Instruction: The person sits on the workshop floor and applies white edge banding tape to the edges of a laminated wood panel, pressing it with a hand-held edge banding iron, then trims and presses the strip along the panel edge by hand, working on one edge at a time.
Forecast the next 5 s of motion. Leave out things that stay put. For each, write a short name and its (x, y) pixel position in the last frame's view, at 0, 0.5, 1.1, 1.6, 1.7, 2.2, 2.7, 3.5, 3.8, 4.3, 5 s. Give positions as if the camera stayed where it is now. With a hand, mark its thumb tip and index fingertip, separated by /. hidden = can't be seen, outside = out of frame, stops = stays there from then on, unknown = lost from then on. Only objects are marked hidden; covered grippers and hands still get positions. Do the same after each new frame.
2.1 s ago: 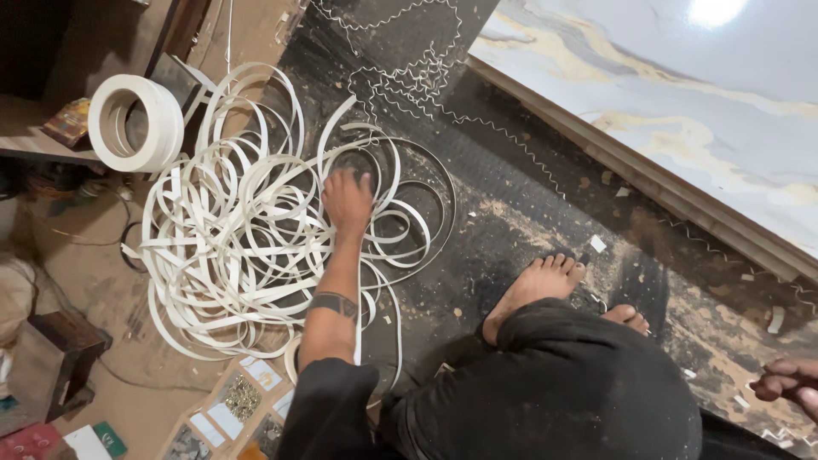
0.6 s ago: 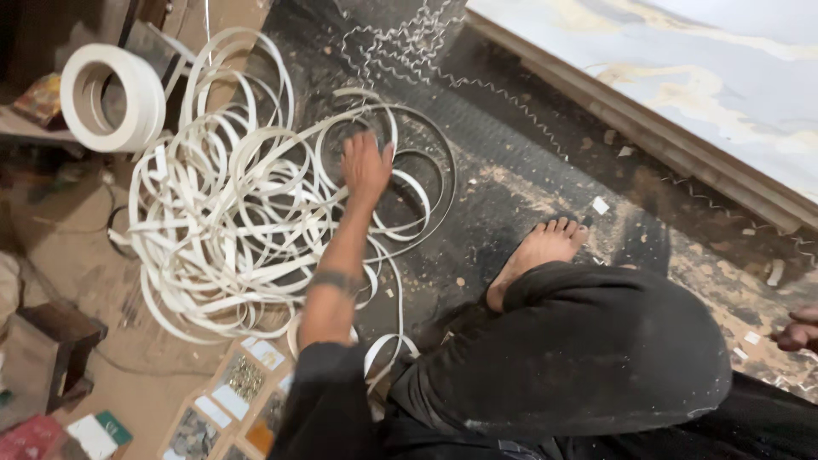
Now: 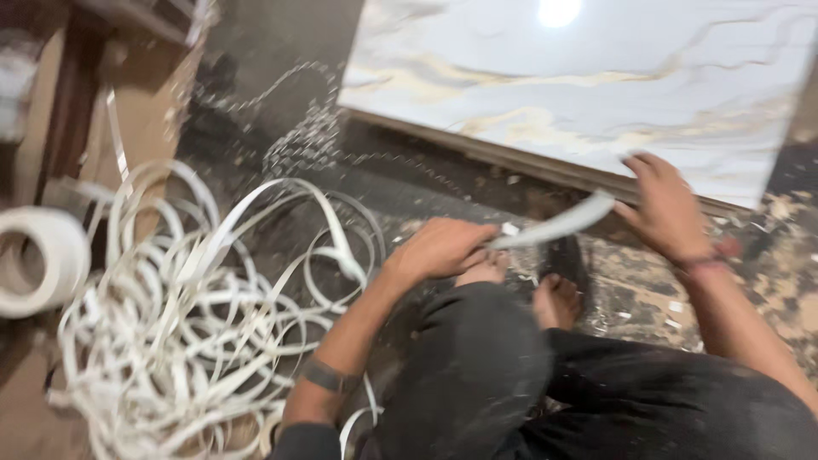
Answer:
white edge banding strip: (524, 238) (497, 218) (521, 170) (560, 180) (558, 172) (576, 108) (651, 180) (608, 151) (669, 160) (662, 161) (688, 163)
marble-pattern laminated panel: (575, 83) (585, 67) (636, 173) (646, 223) (638, 214) (679, 209) (684, 213) (612, 187) (664, 195) (665, 202) (689, 196)
metal clothes iron: hidden (765, 453) (765, 453) (765, 453) (765, 453) (765, 453) (765, 453) (765, 453) (765, 453) (765, 453) (745, 439)
left hand: (491, 258)/(497, 240) (491, 250)/(493, 233) (455, 142)/(461, 136) (495, 174)/(515, 152) (492, 167)/(511, 147) (545, 125)/(531, 129) (612, 168)/(617, 161) (351, 86)/(350, 73) (416, 88)/(424, 64) outside outside
right hand: (609, 204)/(626, 156) (604, 187)/(594, 151) (792, 269)/(782, 236) (792, 245)/(797, 227) (796, 229)/(797, 218) (704, 216)/(806, 138) (684, 196)/(689, 163) outside outside outside (759, 407)/(758, 416)

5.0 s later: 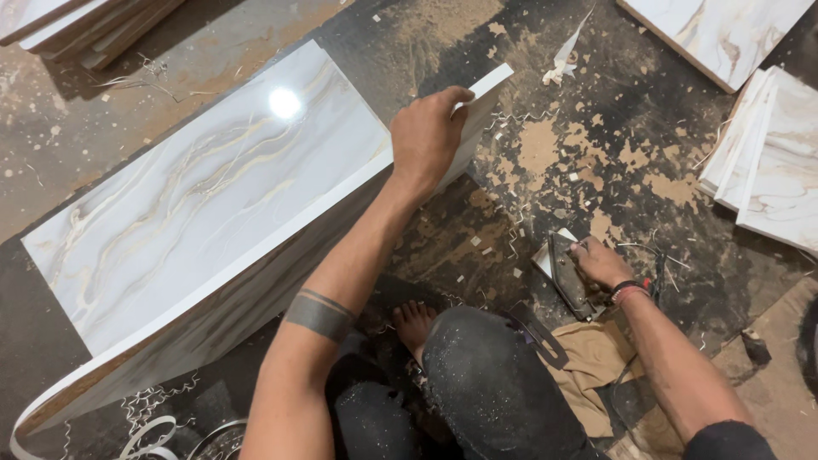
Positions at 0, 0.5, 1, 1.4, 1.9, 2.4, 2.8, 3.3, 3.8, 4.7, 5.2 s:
white edge banding strip: (288, 233) (277, 244) (250, 254) (218, 279) (213, 284) (227, 274) (265, 244) (265, 243) (265, 248) (26, 406) outside
marble-pattern laminated panel: (281, 268) (282, 273) (274, 275) (254, 292) (257, 294) (269, 282) (296, 257) (308, 250) (309, 255) (228, 313) (225, 315)
metal clothes iron: (579, 275) (580, 172) (506, 86) (427, 141) (420, 135) (497, 92) (309, 218) (421, 133) (286, 232) (79, 384) (66, 391)
left hand: (465, 109)/(469, 96) (466, 107)/(466, 102) (461, 106)/(462, 102) (376, 171)/(372, 169) (341, 197)/(328, 203) (339, 198)/(325, 204) (275, 244)/(265, 241) (254, 261)/(245, 256) (254, 265)/(246, 259) (36, 399)/(27, 392) (36, 387)/(49, 402)
right hand: (569, 244)/(581, 245) (602, 113)/(612, 126) (492, 1)/(499, 9) (387, 63)/(403, 46) (411, 64)/(425, 68) (492, 32)/(505, 49) (280, 149)/(304, 137) (423, 52)/(440, 54) unknown

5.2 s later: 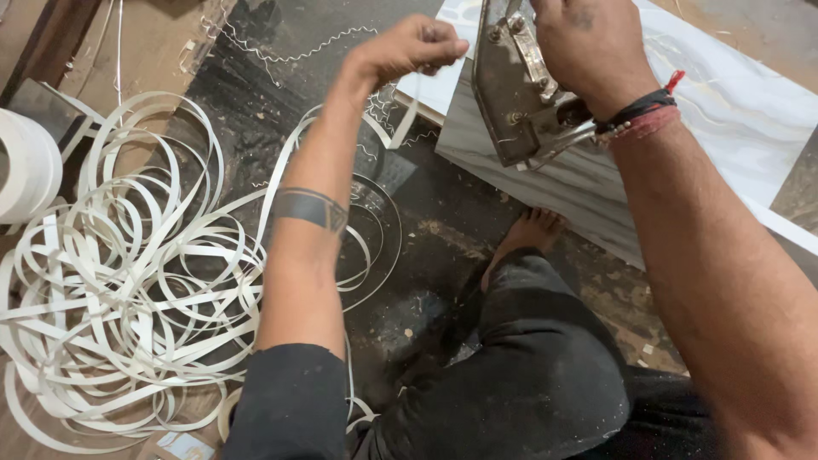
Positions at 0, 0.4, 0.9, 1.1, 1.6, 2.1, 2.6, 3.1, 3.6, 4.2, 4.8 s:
white edge banding strip: (415, 100) (400, 108) (392, 123) (342, 142) (298, 160) stops
marble-pattern laminated panel: (594, 185) (594, 185) (594, 185) (594, 185) (594, 185) (646, 218) (664, 216) (692, 236) (701, 244) (670, 237) (680, 243)
metal clothes iron: (535, 98) (523, 90) (522, 93) (520, 94) (562, 109) (479, 85) outside outside outside outside outside
left hand: (470, 50)/(442, 63) (477, 29)/(452, 50) (440, 50)/(434, 67) (361, 137)/(359, 138) (432, 65)/(448, 52) (416, 69)/(429, 34) (462, 64)/(469, 66) (448, 66)/(461, 63) (434, 60)/(439, 65) (420, 65)/(431, 64) (427, 66)/(428, 68)

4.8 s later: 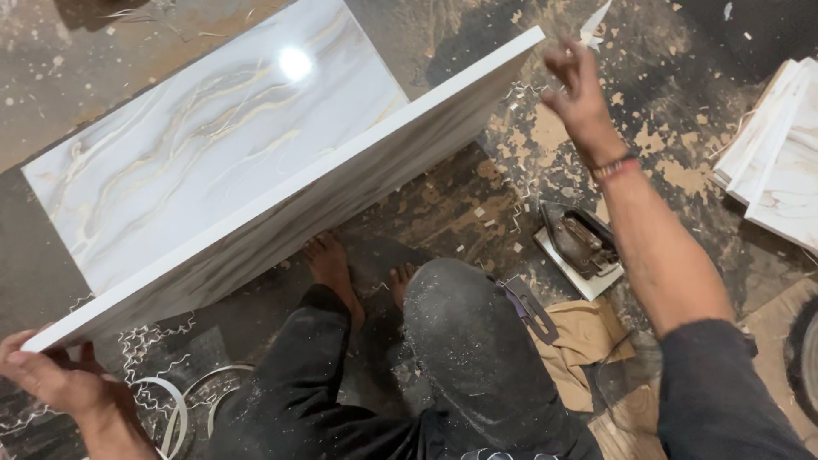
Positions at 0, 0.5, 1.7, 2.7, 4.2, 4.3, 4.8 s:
marble-pattern laminated panel: (307, 211) (294, 210) (320, 199) (277, 214) (276, 225) (304, 214) (296, 221)
left hand: (15, 362)/(41, 343) (22, 362)/(43, 341) (257, 224)/(217, 180) (110, 253)/(116, 253) (124, 257)/(126, 254) stops
right hand: (544, 100)/(560, 57) (533, 18)/(529, 8) (325, 115)/(337, 120) (374, 138)/(344, 96) (545, 81)/(531, 79) (554, 44)/(540, 51) (521, 21)/(524, 41)

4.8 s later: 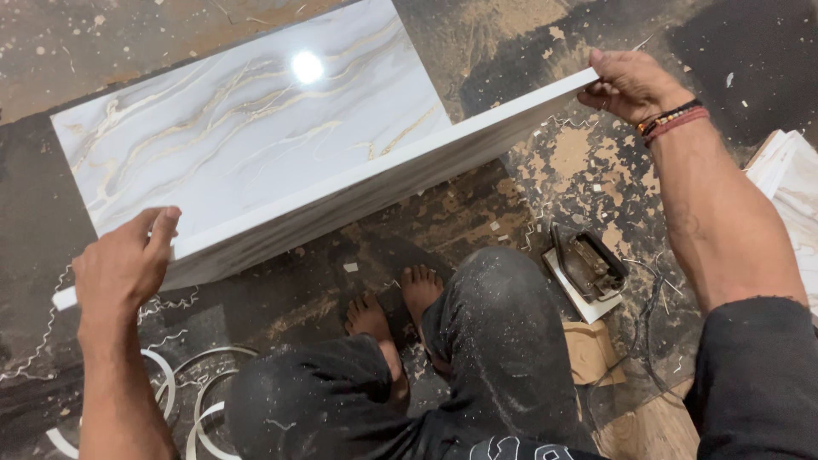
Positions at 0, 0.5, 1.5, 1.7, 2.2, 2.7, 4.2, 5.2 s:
marble-pattern laminated panel: (351, 201) (357, 195) (339, 210) (336, 208) (370, 190) (364, 180) (418, 199) (371, 207)
flat dark trimming blade: hidden hidden (536, 331) (545, 329) (539, 224) (353, 157) (289, 166) (371, 112)
left hand: (172, 211)/(168, 213) (161, 226)/(155, 226) (124, 218)/(128, 224) (143, 215)/(153, 214) (365, 208)/(349, 155) (360, 158)/(366, 128) (368, 189)/(383, 192) (356, 140)/(362, 122)
right hand: (582, 48)/(580, 68) (609, 20)/(595, 25) (583, 155)/(588, 154) (538, 277)/(543, 273) (522, 228)/(533, 221) (368, 188)/(364, 155) (619, 93)/(574, 94) (601, 80)/(568, 83)

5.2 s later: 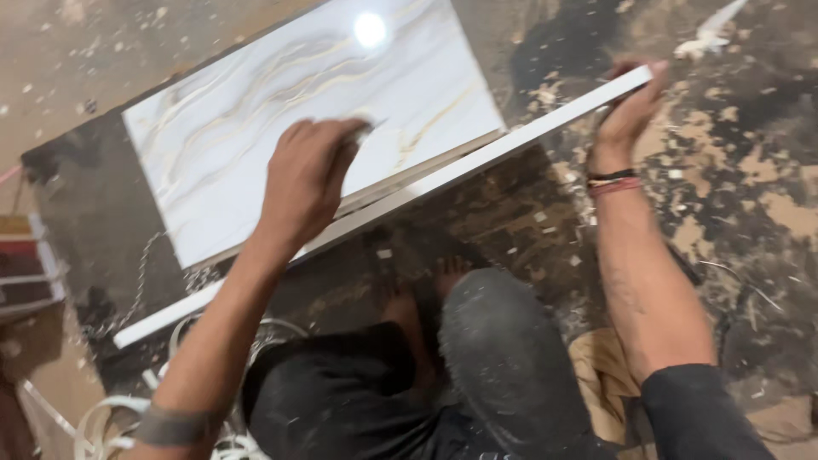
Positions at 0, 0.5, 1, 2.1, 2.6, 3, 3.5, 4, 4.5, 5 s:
marble-pattern laminated panel: (403, 198) (356, 212) (343, 229) (286, 255) (242, 269) (337, 222) (364, 207) (388, 204) (674, 75) (750, 26)
flat dark trimming blade: (362, 130) (275, 195) (376, 189) (236, 189) (145, 219) hidden hidden hidden (500, 255) (500, 255)
left hand: (362, 149)/(369, 129) (293, 195)/(283, 182) (158, 281)/(159, 267) (99, 288)/(121, 270) (85, 314)/(70, 292) (222, 287)/(201, 276) (291, 244)/(275, 233) (200, 301)/(186, 284) (512, 173)/(509, 109) (318, 251)/(310, 232)
right hand: (681, 51)/(636, 55) (309, 198)/(286, 166) (398, 158)/(390, 173) (233, 232)/(245, 244) (116, 253)/(112, 259) (499, 202)/(499, 196) (413, 218)/(412, 205) (409, 174)/(391, 168) (556, 206)/(595, 183) (691, 136)/(690, 136)

